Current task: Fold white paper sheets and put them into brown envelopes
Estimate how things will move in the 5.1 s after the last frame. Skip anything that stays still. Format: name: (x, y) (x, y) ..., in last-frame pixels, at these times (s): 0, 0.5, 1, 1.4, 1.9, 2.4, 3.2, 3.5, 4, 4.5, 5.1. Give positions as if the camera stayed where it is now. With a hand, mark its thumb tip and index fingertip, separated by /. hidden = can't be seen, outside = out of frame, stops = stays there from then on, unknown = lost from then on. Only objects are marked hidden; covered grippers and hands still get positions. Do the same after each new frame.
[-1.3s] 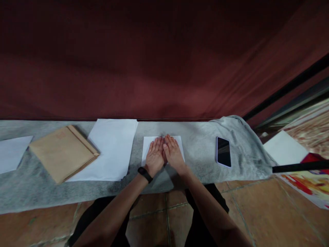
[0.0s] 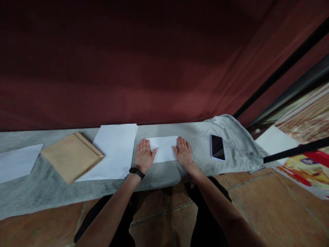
folded white paper sheet: (162, 150) (163, 150) (163, 150) (162, 150) (163, 150) (162, 149) (162, 150) (161, 149) (163, 146) (168, 143) (164, 151)
left hand: (155, 150)/(147, 141) (164, 165)/(161, 153) (157, 171)/(149, 161) (162, 151)/(162, 143) (158, 148)/(149, 140) (162, 148)/(163, 139) (156, 149)/(150, 140) (149, 146)/(145, 140) (150, 139)/(149, 135) (161, 145)/(161, 140) (153, 154)/(153, 145)
right hand: (175, 148)/(179, 139) (167, 164)/(169, 153) (176, 165)/(181, 154) (165, 150)/(165, 143) (171, 146)/(175, 138) (162, 147)/(162, 140) (171, 148)/(176, 138) (166, 153)/(169, 142) (161, 156)/(160, 142) (179, 140)/(176, 137) (178, 146)/(176, 140)

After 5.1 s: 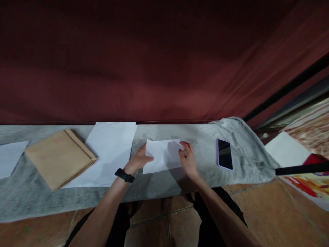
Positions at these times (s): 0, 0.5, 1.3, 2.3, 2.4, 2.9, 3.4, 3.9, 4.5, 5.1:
left hand: (152, 158)/(153, 148) (150, 156)/(143, 140) (164, 154)/(157, 142) (170, 172)/(170, 159) (171, 176)/(171, 162) (174, 188)/(177, 170) (157, 161)/(159, 148) (163, 163)/(162, 148) (161, 158)/(160, 146) (157, 154)/(154, 143)
right hand: (181, 151)/(179, 144) (165, 153)/(165, 143) (164, 153)/(165, 143) (166, 165)/(163, 153) (166, 166)/(161, 155) (170, 152)/(169, 142) (162, 168)/(158, 155) (159, 190)/(155, 172) (167, 162)/(166, 149) (165, 154)/(168, 143)

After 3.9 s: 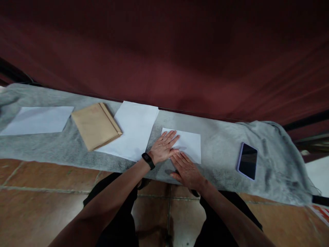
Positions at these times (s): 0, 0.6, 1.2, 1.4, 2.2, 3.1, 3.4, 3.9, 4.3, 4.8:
left hand: (179, 151)/(180, 137) (178, 146)/(179, 135) (174, 141)/(173, 130) (173, 141)/(170, 129) (185, 164)/(187, 154) (176, 147)/(174, 135) (174, 144)/(169, 132) (185, 149)/(184, 138) (188, 152)/(190, 142) (198, 147)/(203, 141)
right hand: (171, 175)/(170, 158) (184, 152)/(185, 140) (182, 144)/(187, 134) (186, 144)/(193, 134) (182, 149)/(178, 140) (186, 143)/(193, 134) (191, 145)/(199, 137) (187, 150)/(187, 140) (194, 144)/(193, 136) (209, 142)/(204, 139)

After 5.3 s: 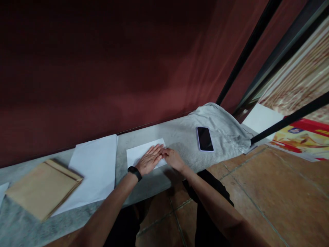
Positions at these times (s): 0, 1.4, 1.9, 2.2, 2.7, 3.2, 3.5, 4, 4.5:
left hand: (161, 157)/(164, 148) (139, 158)/(132, 149) (140, 166)/(131, 155) (157, 170)/(152, 157) (154, 154)/(149, 144) (158, 166)/(155, 154) (156, 167)/(151, 153) (128, 155)/(132, 153) (139, 174)/(141, 165)
right hand: (164, 155)/(160, 158) (155, 151)/(157, 141) (166, 151)/(169, 147) (165, 153)/(169, 151) (165, 152)/(167, 153) (166, 151)/(165, 152) (164, 141)/(165, 144) (151, 165)/(150, 165) (154, 168)/(152, 170)

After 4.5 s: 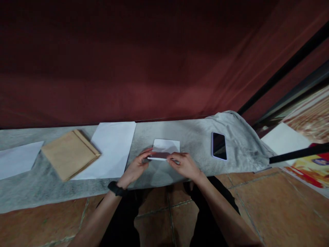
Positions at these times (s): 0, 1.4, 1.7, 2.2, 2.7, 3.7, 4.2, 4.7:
left hand: (154, 162)/(156, 154) (156, 155)/(158, 147) (163, 159)/(164, 148) (160, 158)/(156, 147) (168, 155)/(166, 145) (158, 153)/(161, 151) (155, 145)/(154, 138) (164, 152)/(165, 140)
right hand: (168, 160)/(165, 162) (171, 153)/(173, 144) (164, 158)/(167, 147) (174, 155)/(177, 144) (169, 154)/(172, 144) (175, 159)/(170, 149) (176, 146)/(176, 146) (166, 149)/(167, 141)

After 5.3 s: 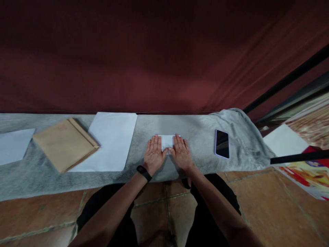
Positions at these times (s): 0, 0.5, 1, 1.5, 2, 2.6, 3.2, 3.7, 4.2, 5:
left hand: (166, 150)/(160, 137) (166, 151)/(162, 139) (173, 152)/(172, 140) (170, 149)/(165, 137) (167, 148)/(165, 137) (158, 146)/(155, 135) (168, 159)/(172, 146) (165, 157)/(162, 144) (164, 153)/(161, 140) (162, 143)/(163, 132)
right hand: (170, 149)/(174, 137) (173, 149)/(177, 138) (175, 148)/(177, 138) (179, 147)/(181, 137) (171, 149)/(172, 139) (178, 147)/(179, 136) (166, 158)/(167, 144) (171, 157)/(175, 144) (174, 151)/(178, 140) (177, 140)/(174, 136)

